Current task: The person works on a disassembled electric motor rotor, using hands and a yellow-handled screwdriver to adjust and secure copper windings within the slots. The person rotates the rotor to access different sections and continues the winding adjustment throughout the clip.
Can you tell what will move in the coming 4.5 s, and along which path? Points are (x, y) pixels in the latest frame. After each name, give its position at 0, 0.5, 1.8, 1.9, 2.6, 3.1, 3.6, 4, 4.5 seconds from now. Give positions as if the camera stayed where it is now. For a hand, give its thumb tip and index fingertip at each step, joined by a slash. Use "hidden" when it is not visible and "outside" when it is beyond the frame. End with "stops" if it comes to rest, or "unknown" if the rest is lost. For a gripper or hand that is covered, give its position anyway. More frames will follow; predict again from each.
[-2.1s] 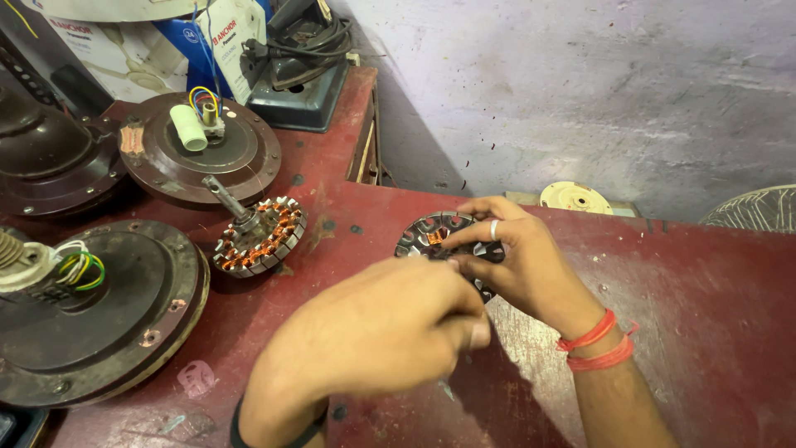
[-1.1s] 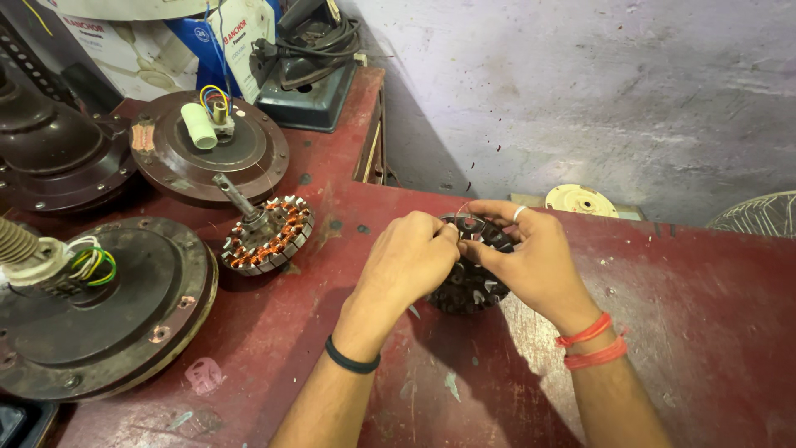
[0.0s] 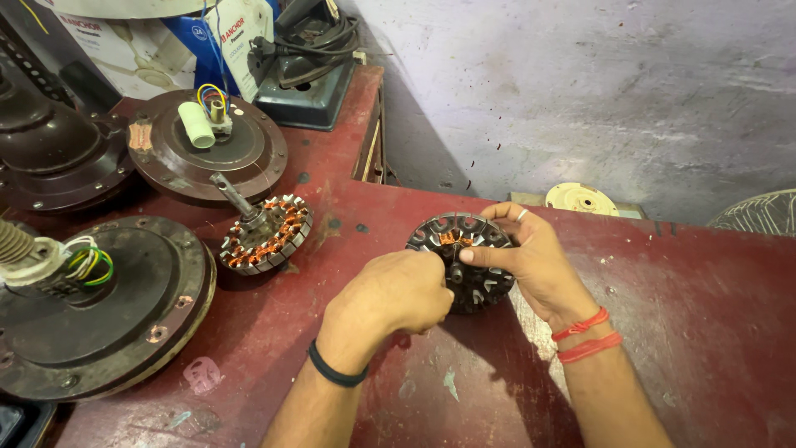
left hand: (428, 300)/(417, 322) (431, 319)/(420, 335) (475, 304)/(471, 324) (475, 263)/(479, 287) (437, 195)/(430, 199) (449, 199)/(449, 233) (464, 222)/(436, 245) (471, 262)/(463, 292) (450, 217)/(442, 230)
right hand: (465, 257)/(474, 221) (456, 245)/(457, 230) (473, 251)/(455, 234) (473, 253)/(459, 235) (471, 250)/(472, 238) (475, 234)/(468, 219) (466, 257)/(460, 239) (475, 248)/(469, 243) (470, 250)/(471, 207)

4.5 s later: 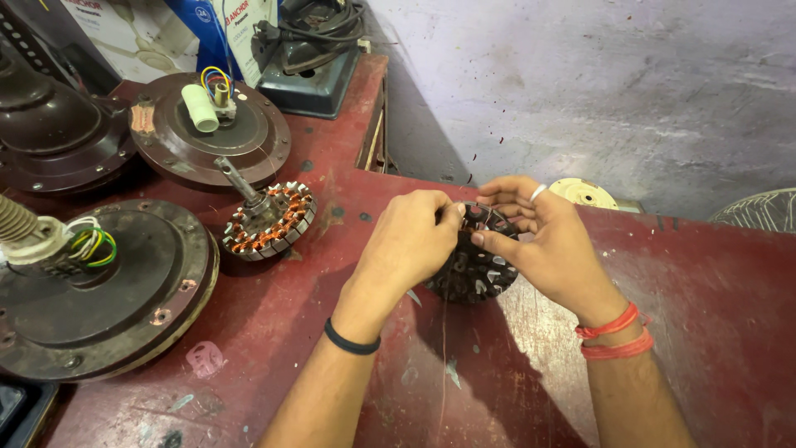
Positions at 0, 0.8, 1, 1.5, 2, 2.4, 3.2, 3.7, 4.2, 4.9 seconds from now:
left hand: (458, 205)/(449, 218) (461, 217)/(450, 225) (461, 223)/(451, 230) (449, 221)/(445, 225) (443, 226)/(437, 245) (450, 232)/(431, 254) (435, 275)/(435, 280) (435, 285)/(435, 297) (430, 290)/(440, 295) (449, 327)/(454, 330)
right hand: (477, 238)/(479, 195) (470, 238)/(472, 212) (468, 238)/(467, 222) (469, 242)/(466, 229) (465, 240)/(461, 223) (459, 237)/(457, 218) (474, 250)/(471, 223) (472, 239)/(468, 229) (475, 230)/(471, 229) (485, 240)/(473, 215)

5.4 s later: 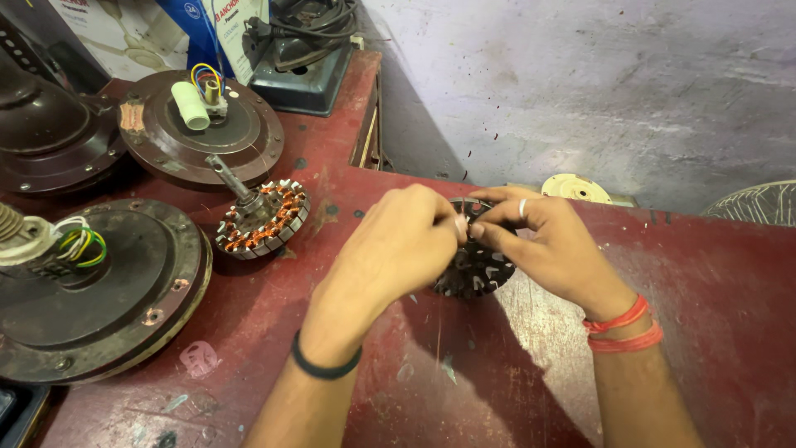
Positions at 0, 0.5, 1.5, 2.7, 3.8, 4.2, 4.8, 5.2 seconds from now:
left hand: (457, 227)/(448, 236) (464, 204)/(453, 225) (451, 200)/(442, 219) (449, 221)/(434, 242) (461, 259)/(438, 252) (431, 264)/(433, 267) (440, 281)/(445, 290) (462, 303)/(450, 303)
right hand: (479, 232)/(472, 225) (483, 234)/(474, 198) (471, 224)/(469, 204) (469, 226)/(459, 208) (471, 224)/(460, 230) (470, 239)/(459, 228) (469, 228)/(464, 224) (474, 231)/(467, 220)

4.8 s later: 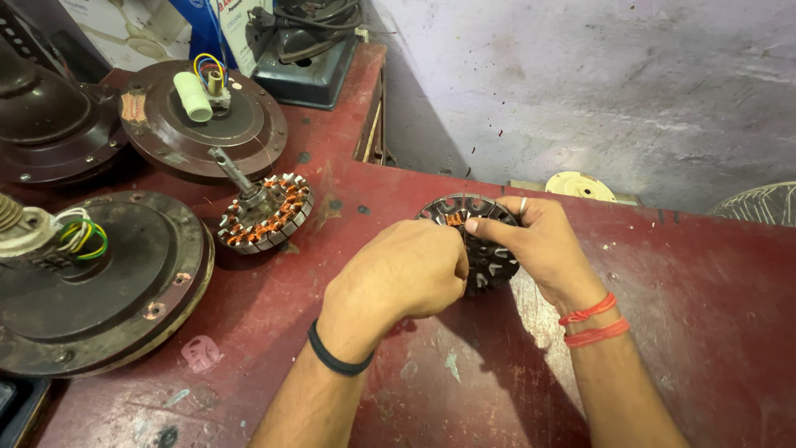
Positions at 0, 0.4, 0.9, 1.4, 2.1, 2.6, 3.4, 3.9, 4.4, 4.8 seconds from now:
left hand: (444, 278)/(448, 287) (466, 301)/(453, 300) (466, 223)/(464, 196) (462, 218)/(463, 190) (446, 216)/(458, 202) stops
right hand: (474, 225)/(469, 221) (478, 227)/(471, 217) (486, 220)/(478, 213) (477, 219)/(472, 217) (481, 224)/(474, 211) (480, 223)/(475, 211) (469, 252)/(454, 231) (463, 249)/(448, 240) (524, 392)/(495, 389) (459, 245)/(458, 231)

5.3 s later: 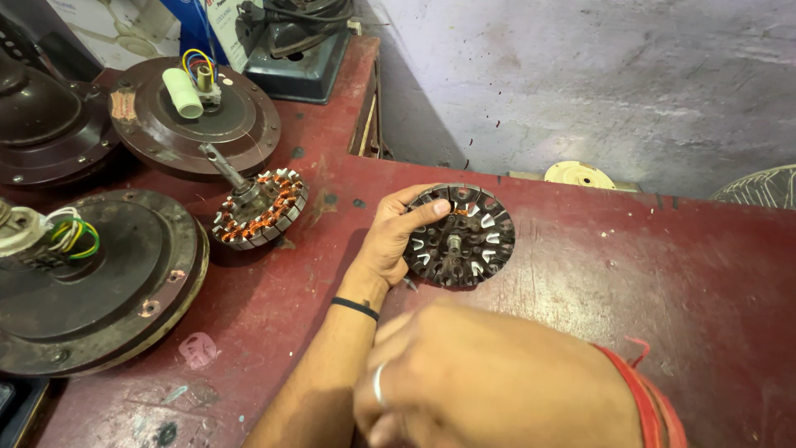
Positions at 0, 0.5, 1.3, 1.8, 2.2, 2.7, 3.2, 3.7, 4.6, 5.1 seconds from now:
black slotted motor rotor with partial copper winding: (458, 235) (455, 239) (455, 237) (453, 235) (446, 234) (428, 226) (435, 228) (443, 231) (462, 235) (464, 232)
left hand: (445, 206)/(454, 194) (448, 204)/(450, 194) (422, 199)/(432, 179) (396, 200)/(410, 179) (385, 196)/(397, 190) (370, 209)/(379, 201) (371, 201)/(383, 192) (391, 191)/(397, 193) (437, 210)/(460, 211) (437, 209)/(460, 209)
right hand: (403, 440)/(401, 432) (462, 232)/(453, 216) (457, 237)/(445, 224) (455, 231)/(428, 215) (465, 223)/(456, 217) (491, 233)/(489, 212) (479, 221)/(467, 197) (455, 237)/(432, 213) (484, 242)/(477, 237) (476, 174)/(473, 168)

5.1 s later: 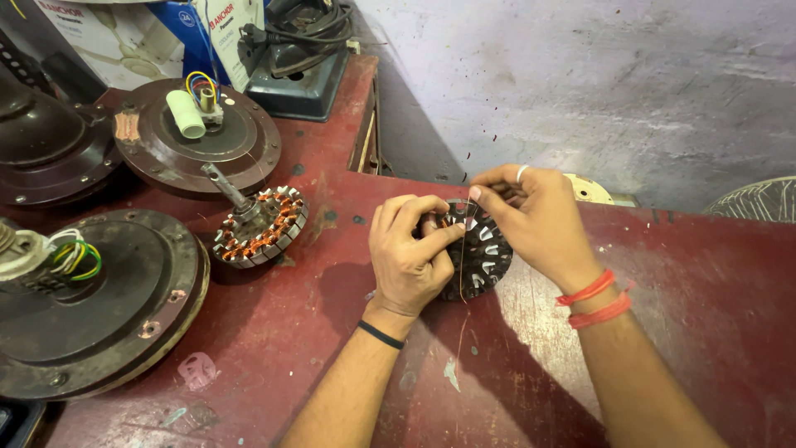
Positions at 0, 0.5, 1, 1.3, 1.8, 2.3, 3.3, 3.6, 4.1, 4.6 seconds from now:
left hand: (438, 226)/(461, 227) (456, 237)/(458, 222) (485, 253)/(485, 225) (489, 248)/(494, 229) (459, 227)/(469, 220) (448, 229)/(444, 227) (453, 237)/(454, 232) (451, 237)/(459, 222) (448, 238)/(455, 231) (445, 253)/(446, 257)
right hand: (476, 192)/(473, 185) (488, 201)/(471, 192) (488, 218)/(470, 193) (493, 226)/(472, 195) (481, 227)/(462, 196) (474, 230)/(457, 191) (473, 238)/(457, 203) (475, 236)/(456, 203) (476, 245)/(456, 210) (475, 205)/(460, 218)

